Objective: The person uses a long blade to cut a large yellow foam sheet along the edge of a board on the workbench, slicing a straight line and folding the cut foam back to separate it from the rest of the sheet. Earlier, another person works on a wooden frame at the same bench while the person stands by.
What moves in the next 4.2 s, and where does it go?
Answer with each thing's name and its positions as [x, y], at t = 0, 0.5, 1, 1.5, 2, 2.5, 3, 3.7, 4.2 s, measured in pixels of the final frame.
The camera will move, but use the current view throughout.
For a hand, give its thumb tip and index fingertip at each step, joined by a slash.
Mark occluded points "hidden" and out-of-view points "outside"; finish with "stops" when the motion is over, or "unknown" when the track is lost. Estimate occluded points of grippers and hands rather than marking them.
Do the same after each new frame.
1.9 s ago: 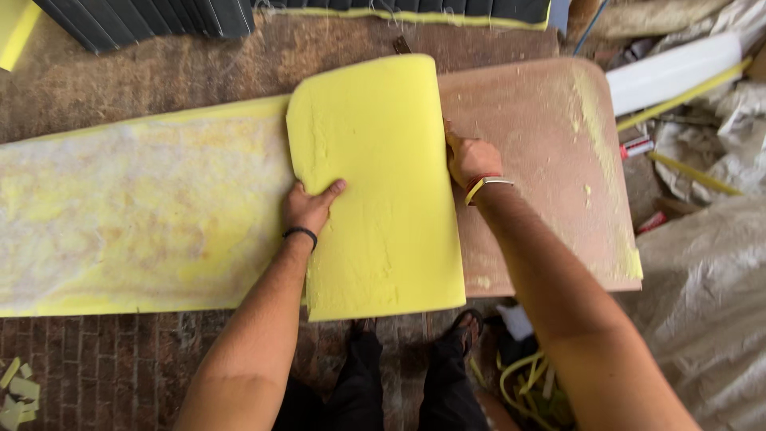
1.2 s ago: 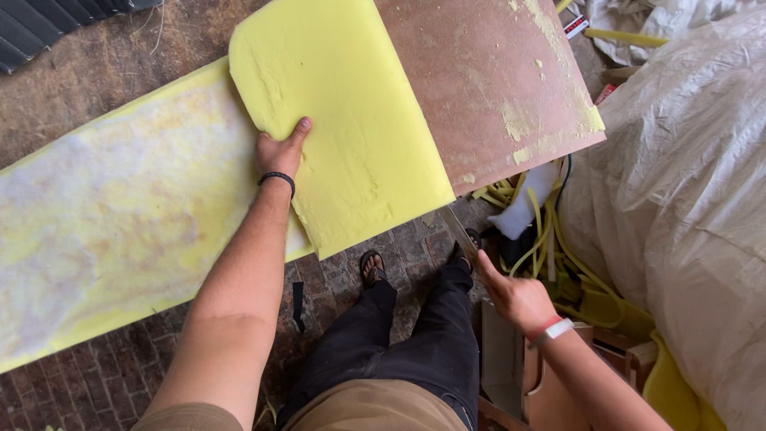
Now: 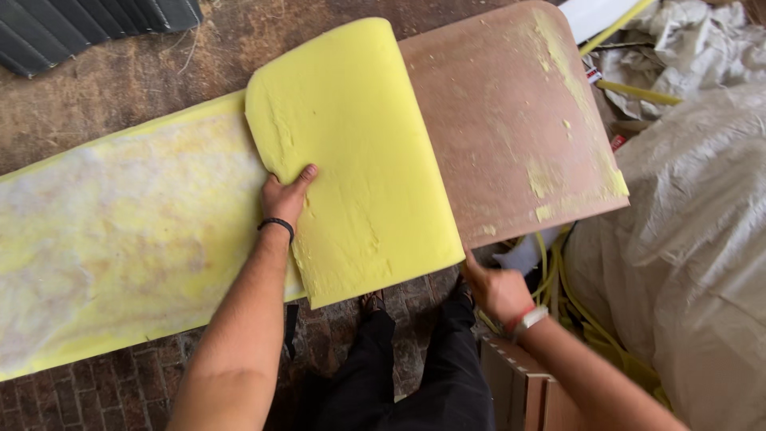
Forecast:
large yellow foam sheet: [317, 192] [314, 201] [303, 208] [294, 210] [298, 203] [292, 197] [260, 205] [261, 207] [256, 211]
long metal hacksaw blade: [437, 198] [467, 317] [444, 111] [439, 224] [434, 322] [495, 179] [468, 129] [446, 268] [432, 354]
left hand: [314, 168]/[301, 166] [313, 174]/[294, 172] [302, 187]/[272, 189] [290, 185]/[276, 180] [290, 179]/[275, 175] [293, 161]/[266, 159] [232, 198]/[209, 196] [230, 196]/[215, 192] [229, 197]/[214, 187]
right hand: [469, 276]/[464, 240] [504, 401]/[501, 362] [459, 172]/[466, 151] [442, 203]/[426, 176] [455, 396]/[456, 360] [485, 256]/[489, 246] [454, 201]/[458, 200] [415, 254]/[409, 218] outside/[460, 405]

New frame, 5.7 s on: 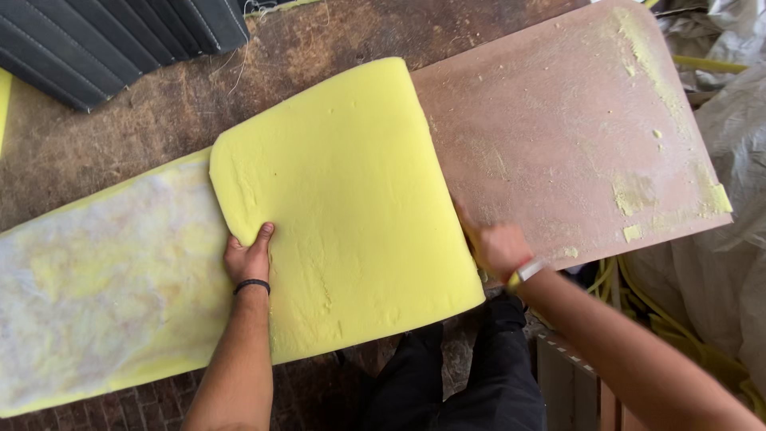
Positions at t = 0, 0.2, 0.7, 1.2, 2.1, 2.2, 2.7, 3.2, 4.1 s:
large yellow foam sheet: [305, 227] [304, 224] [307, 219] [293, 233] [245, 225] [265, 221] [264, 234] [263, 231] [224, 239]
long metal hacksaw blade: hidden hidden [566, 258] [351, 61] [525, 348] [550, 327] [373, 98] [447, 311] [323, 166]
left hand: [271, 221]/[252, 216] [270, 220]/[253, 216] [272, 221]/[256, 218] [238, 225]/[231, 217] [187, 231]/[174, 221] [209, 235]/[188, 232] [204, 237]/[189, 237] [207, 235]/[190, 235] [179, 254]/[129, 241]
right hand: [479, 235]/[462, 195] [490, 339]/[485, 302] [576, 343]/[591, 303] [426, 155]/[403, 119] outside/[549, 417] [543, 416]/[559, 403] [386, 135]/[387, 119] [457, 348]/[454, 310] [359, 226]/[366, 220]

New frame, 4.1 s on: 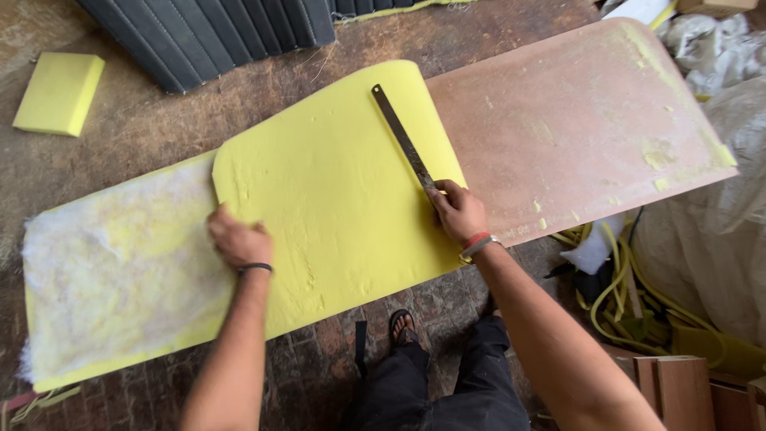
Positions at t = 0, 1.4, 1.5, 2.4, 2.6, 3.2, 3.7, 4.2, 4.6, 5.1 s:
large yellow foam sheet: [299, 210] [301, 195] [304, 194] [284, 209] [276, 210] [284, 208] [295, 199] [246, 221] [244, 215] [242, 216]
long metal hacksaw blade: [403, 139] [468, 258] [472, 266] [421, 97] [357, 71] [453, 298] [556, 285] [492, 150] [476, 150] [374, 105]
left hand: [259, 220]/[221, 203] [375, 251]/[379, 220] [374, 249]/[380, 220] [330, 277]/[349, 251] [327, 284]/[342, 259] [334, 277]/[349, 252] [363, 270]/[375, 242] [263, 298]/[280, 274] [327, 303]/[301, 256] [324, 291]/[325, 231]
right hand: [431, 189]/[434, 189] [471, 257]/[465, 227] [479, 293]/[476, 262] [435, 139]/[437, 116] [410, 136]/[406, 127] [463, 337]/[462, 304] [557, 360]/[580, 322] [480, 201]/[484, 194] [474, 207]/[479, 199] [382, 132]/[373, 118]

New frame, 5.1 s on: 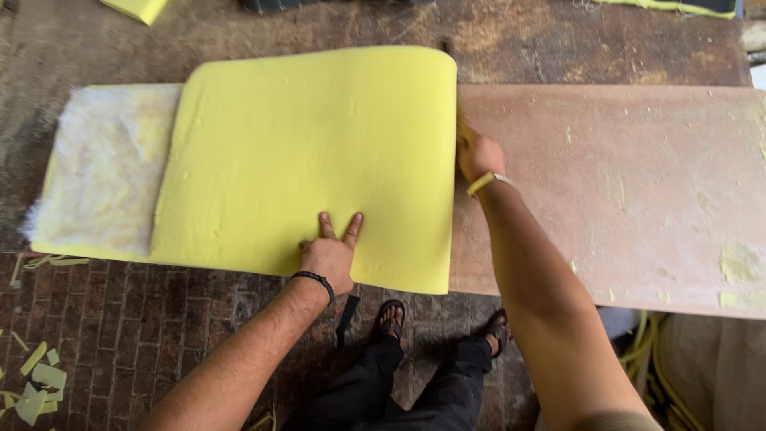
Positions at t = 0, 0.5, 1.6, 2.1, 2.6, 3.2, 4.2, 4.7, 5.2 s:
large yellow foam sheet: [281, 168] [288, 174] [296, 161] [266, 176] [272, 171] [279, 175] [274, 173] [279, 176] [283, 177]
long metal hacksaw blade: [457, 96] hidden [500, 178] [472, 135] [463, 241] [454, 358] [433, 335] [422, 323] [425, 357]
left hand: [337, 272]/[359, 212] [348, 281]/[361, 215] [318, 248]/[350, 226] [317, 275]/[323, 223] [364, 281]/[362, 220] [348, 268]/[358, 215] [343, 269]/[357, 223] [354, 275]/[365, 225] [362, 279]/[374, 232]
right hand: [455, 128]/[451, 109] [444, 312]/[453, 279] [504, 258]/[505, 247] [470, 183]/[478, 168] [442, 200]/[440, 167] outside/[483, 414] [437, 173]/[434, 164] [421, 366]/[434, 328] outside/[430, 399]

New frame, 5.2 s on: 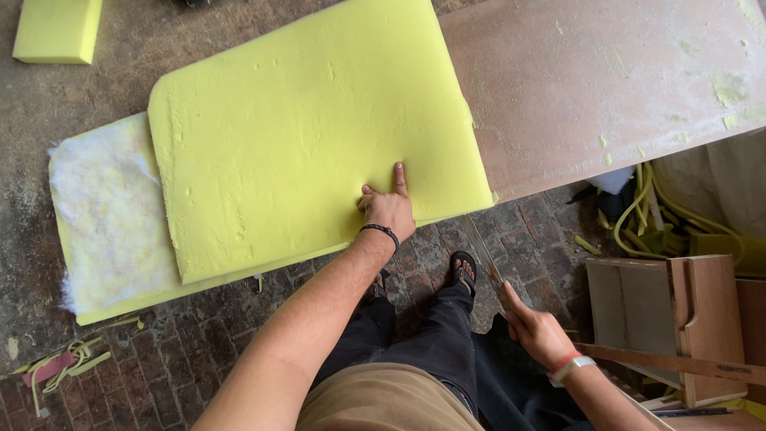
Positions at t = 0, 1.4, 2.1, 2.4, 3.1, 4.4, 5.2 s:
large yellow foam sheet: [293, 144] [252, 161] [243, 151] [246, 156] [261, 149] [241, 156] [247, 150]
long metal hacksaw blade: [485, 251] [495, 91] [404, 89] [398, 29] [454, 222] [396, 47] [442, 248]
left hand: [403, 209]/[397, 160] [325, 228]/[330, 193] [363, 209]/[374, 162] [378, 210]/[373, 163] [375, 208]/[383, 160] [342, 218]/[349, 182] [344, 212]/[351, 174]
right hand: [509, 319]/[506, 281] [516, 152]/[510, 157] [438, 143]/[436, 152] [411, 68]/[417, 47] [466, 255]/[463, 222] [410, 86]/[408, 63] [473, 310]/[470, 279]

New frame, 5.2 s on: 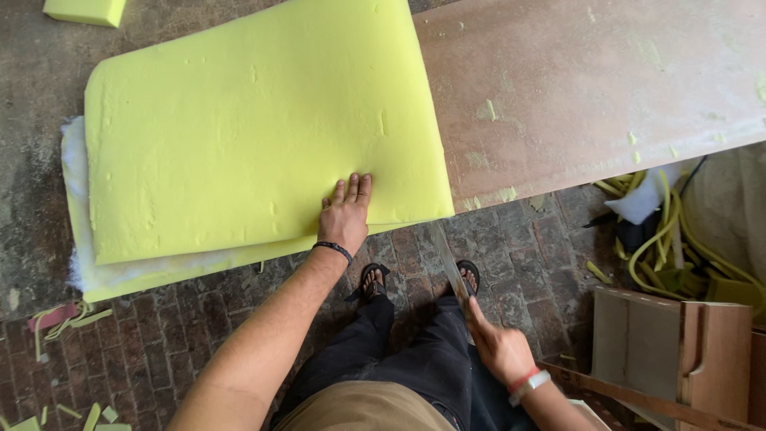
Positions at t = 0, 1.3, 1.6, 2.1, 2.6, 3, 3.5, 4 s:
large yellow foam sheet: [263, 138] [254, 146] [256, 142] [253, 155] [232, 136] [224, 148] [215, 160] [214, 160]
long metal hacksaw blade: [449, 261] [446, 236] [445, 271] [542, 221] [467, 84] [459, 74] [328, 93] [350, 90]
left hand: [354, 212]/[366, 174] [341, 229]/[353, 193] [346, 225]/[358, 187] [349, 221]/[361, 186] [296, 231]/[312, 203] [290, 228]/[306, 201] [292, 242]/[305, 211] [352, 221]/[354, 177]
right hand: [472, 329]/[473, 298] [454, 265]/[451, 231] [467, 339]/[468, 306] [525, 296]/[530, 286] [461, 142]/[459, 147] [443, 135]/[442, 137] [370, 143]/[377, 143] [407, 143]/[403, 147]

